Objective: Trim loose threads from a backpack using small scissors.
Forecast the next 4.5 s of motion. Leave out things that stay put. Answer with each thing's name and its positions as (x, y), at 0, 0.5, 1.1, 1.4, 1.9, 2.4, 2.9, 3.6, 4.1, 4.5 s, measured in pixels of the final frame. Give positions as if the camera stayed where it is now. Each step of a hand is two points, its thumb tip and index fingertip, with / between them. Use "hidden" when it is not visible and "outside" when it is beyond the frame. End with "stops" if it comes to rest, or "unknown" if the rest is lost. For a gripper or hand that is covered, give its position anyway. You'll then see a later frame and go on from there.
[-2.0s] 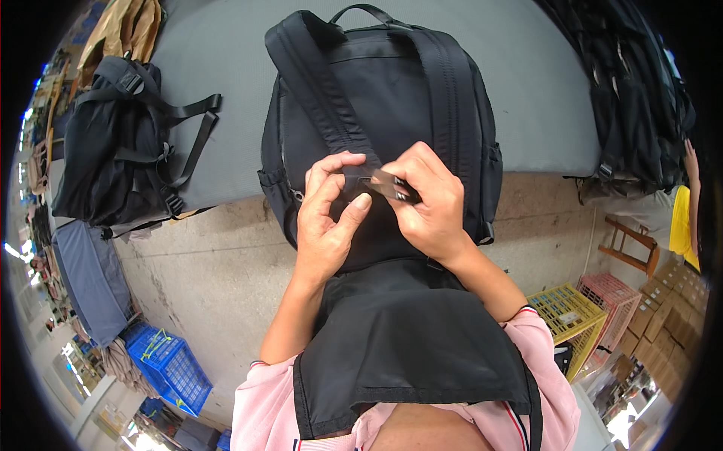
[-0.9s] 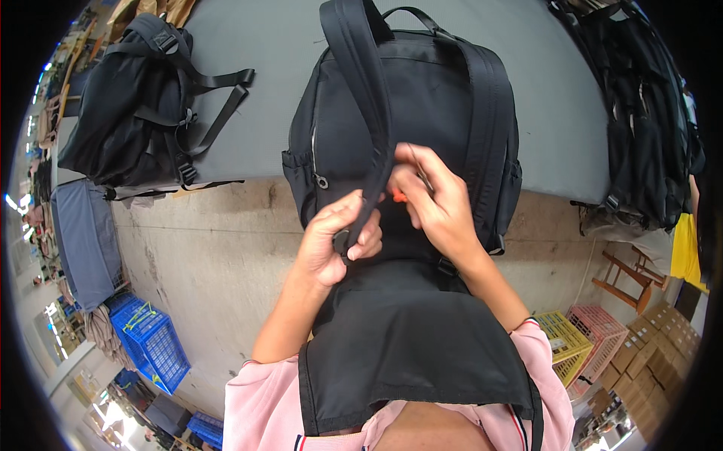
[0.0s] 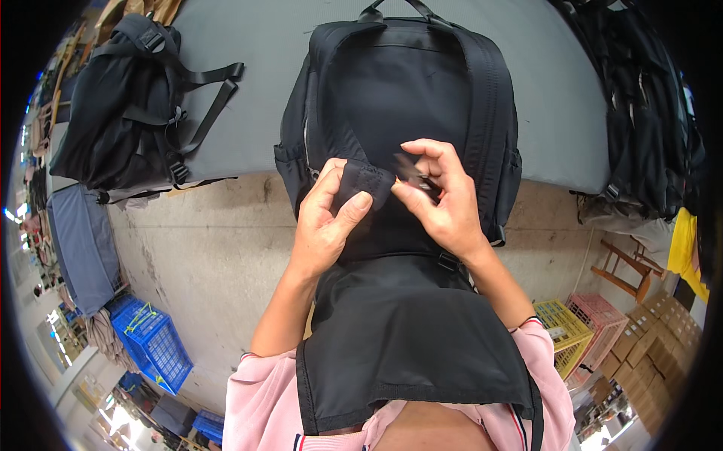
black backpack: (400, 133) (399, 133) (396, 131) (396, 130) (401, 139) (391, 141) (401, 143) (372, 157) (384, 152) (387, 150)
small thread scissors with orange cord: (418, 176) (404, 180) (413, 177) (411, 180) (367, 176) (376, 156) (393, 136) (365, 216) (373, 234) (366, 239)
left hand: (370, 195)/(373, 181) (376, 200)/(374, 180) (373, 196)/(373, 175) (376, 195)/(372, 173) (396, 88)/(392, 86) (322, 215)/(320, 213) (308, 220)/(317, 214) (317, 214)/(348, 213) (338, 204)/(348, 198) (345, 208)/(351, 202)
right hand: (398, 181)/(405, 160) (410, 189)/(406, 165) (412, 190)/(412, 168) (407, 188)/(408, 167) (366, 183)/(351, 166) (368, 163)/(367, 155) (379, 144)/(375, 136) (362, 219)/(326, 200) (376, 244)/(373, 225) (374, 247)/(369, 235)

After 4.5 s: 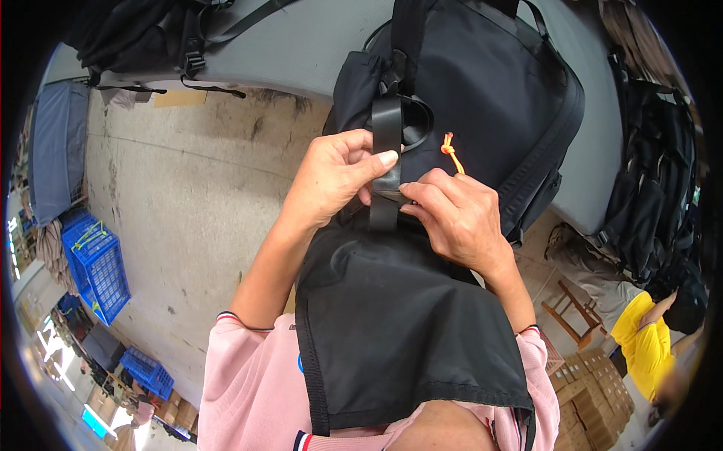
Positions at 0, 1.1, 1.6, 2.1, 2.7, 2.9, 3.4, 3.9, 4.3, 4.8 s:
black backpack: (458, 115) (458, 117) (474, 112) (475, 110) (471, 111) (471, 115) stops
small thread scissors with orange cord: (404, 196) (436, 202) (478, 146) (463, 166) (448, 166) (446, 171) (444, 172) (444, 171) (446, 199) (420, 225)
left hand: (392, 156)/(395, 153) (400, 156)/(397, 139) (426, 188)/(432, 154) (421, 153)/(419, 141) (408, 162)/(408, 157) (407, 168)/(409, 165) (405, 172)/(406, 172) (409, 171)/(410, 174) (404, 162)/(406, 157) (354, 166)/(351, 123)
right hand: (408, 208)/(413, 192) (424, 214)/(429, 185) (455, 154)/(449, 161) (449, 168)/(468, 149) (446, 178)/(459, 156) (444, 183)/(455, 161) (445, 184)/(454, 162) (442, 184)/(452, 163) (435, 207)/(450, 183) (433, 215)/(431, 202)

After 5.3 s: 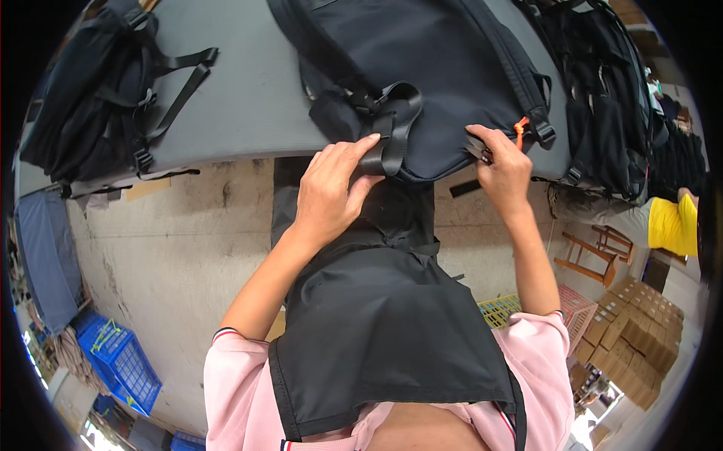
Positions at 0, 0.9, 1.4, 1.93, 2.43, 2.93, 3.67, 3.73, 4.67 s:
small thread scissors with orange cord: (479, 150) (483, 161) (487, 144) (441, 189) (465, 174) (493, 189) (460, 143) (469, 143) (476, 158)
left hand: (375, 184)/(379, 138) (388, 169)/(397, 132) (400, 181)/(411, 146) (390, 173)/(397, 153) (412, 146)/(415, 135) (423, 160)/(425, 156) stops
right hand: (485, 153)/(473, 132) (475, 166)/(475, 133) (476, 148)/(478, 118) (441, 182)/(440, 153) (431, 154)/(457, 156) (460, 173)/(468, 160) (448, 154)/(455, 142) (455, 155)/(462, 145) (484, 171)/(475, 150)

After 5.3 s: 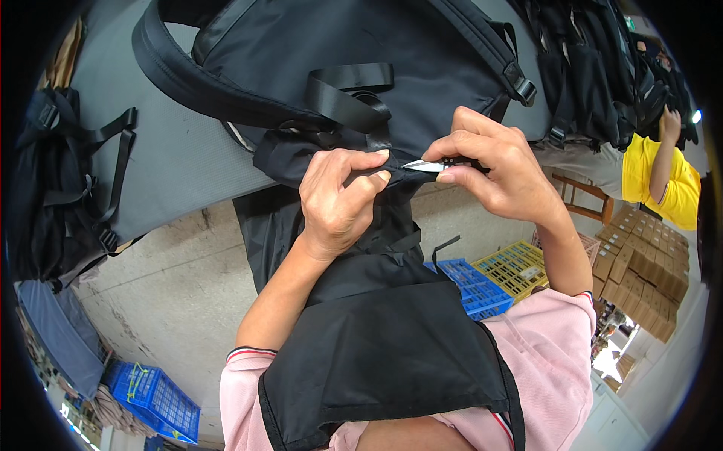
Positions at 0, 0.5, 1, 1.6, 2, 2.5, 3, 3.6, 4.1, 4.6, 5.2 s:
black backpack: (350, 65) (362, 66) (358, 82) (367, 67) (373, 76) (364, 113) (362, 114) (361, 115) (361, 113) (393, 106) (347, 123)
small thread scissors with orange cord: (438, 166) (444, 165) (473, 165) (491, 111) (468, 114) (485, 148) (498, 126) (506, 128) (506, 130) (504, 128) (501, 175)
left hand: (380, 173)/(378, 174) (359, 181)/(365, 179) (331, 219)/(327, 185) (459, 49)/(452, 25) (466, 63)/(446, 48) (464, 84)/(437, 90) (463, 84)/(438, 88) (464, 84)/(437, 88) (461, 86)/(437, 88) (472, 74)/(463, 78) (402, 109)/(400, 104)
right hand: (448, 174)/(439, 156) (449, 176)/(444, 154) (458, 153)/(460, 144) (473, 85)/(480, 87) (448, 107)/(461, 105) (465, 143)/(473, 129) (497, 136)/(501, 119) (499, 135)/(505, 119) (495, 133)/(500, 117) (494, 133)/(501, 117) (470, 150)/(485, 132)

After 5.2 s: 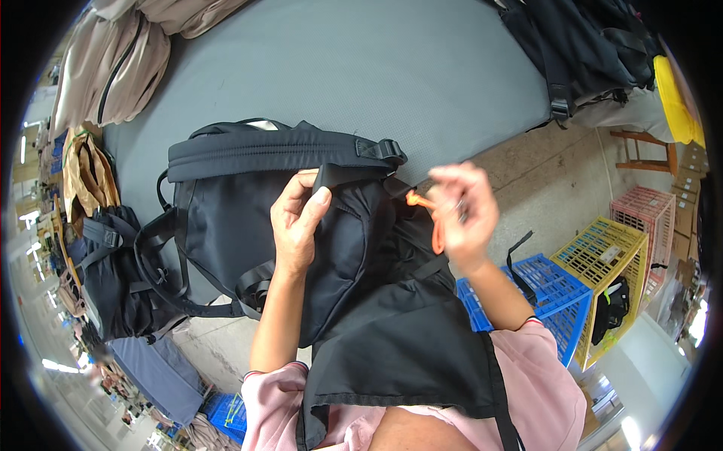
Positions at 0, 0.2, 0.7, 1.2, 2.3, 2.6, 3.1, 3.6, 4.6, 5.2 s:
black backpack: (282, 223) (284, 227) (283, 227) (268, 228) (262, 242) (263, 245) (250, 247) (249, 240) (262, 236) (266, 239)
small thread scissors with orange cord: (459, 207) (448, 166) (405, 143) (373, 245) (356, 227) (352, 236) (388, 160) (325, 151) (362, 209) (355, 211)
left hand: (325, 189)/(331, 179) (330, 194)/(329, 177) (329, 209)/(306, 157) (337, 236)/(281, 191) (336, 247)/(284, 194) (340, 258)/(298, 194) (318, 257)/(313, 189) (365, 259)/(331, 229) (302, 232)/(315, 217) (307, 235)/(317, 219)
right hand: (416, 193)/(423, 169) (426, 158)/(417, 139) (374, 163)/(375, 131) (345, 268)/(355, 217) (364, 235)/(356, 218) (365, 242)/(355, 225) (343, 177)/(331, 170) (298, 192)/(284, 154) (365, 218)/(352, 198) (359, 219)/(347, 202)

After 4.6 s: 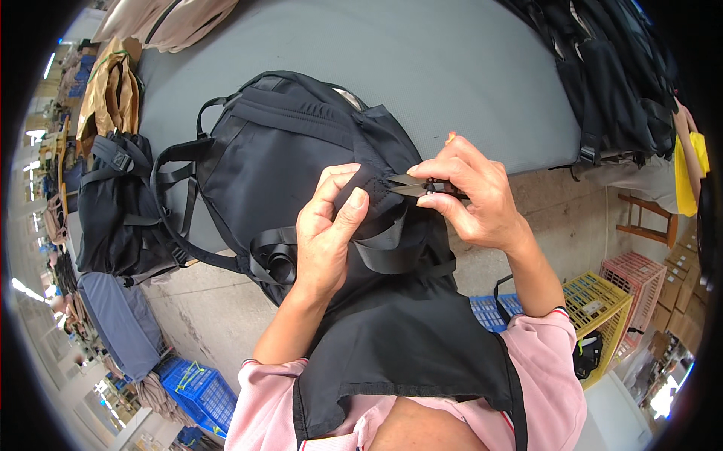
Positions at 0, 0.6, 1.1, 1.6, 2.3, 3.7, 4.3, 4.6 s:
black backpack: (316, 186) (320, 189) (337, 193) (336, 188) (340, 189) stops
small thread scissors with orange cord: (424, 186) (418, 186) (451, 233) (491, 227) (504, 212) (443, 257) (465, 219) (486, 198)
left hand: (361, 192)/(373, 182) (367, 195)/(375, 185) (298, 157)/(297, 136) (425, 242)/(421, 205) (432, 187)/(446, 177) (436, 204)/(441, 167) (430, 205)/(425, 152) (430, 204)/(426, 153)
right hand: (422, 196)/(420, 173) (417, 195)/(416, 174) (438, 231)/(426, 233) (470, 215)/(458, 216) (478, 201)/(484, 189) (442, 226)/(437, 213) (449, 218)/(460, 200) (462, 194)/(460, 193)

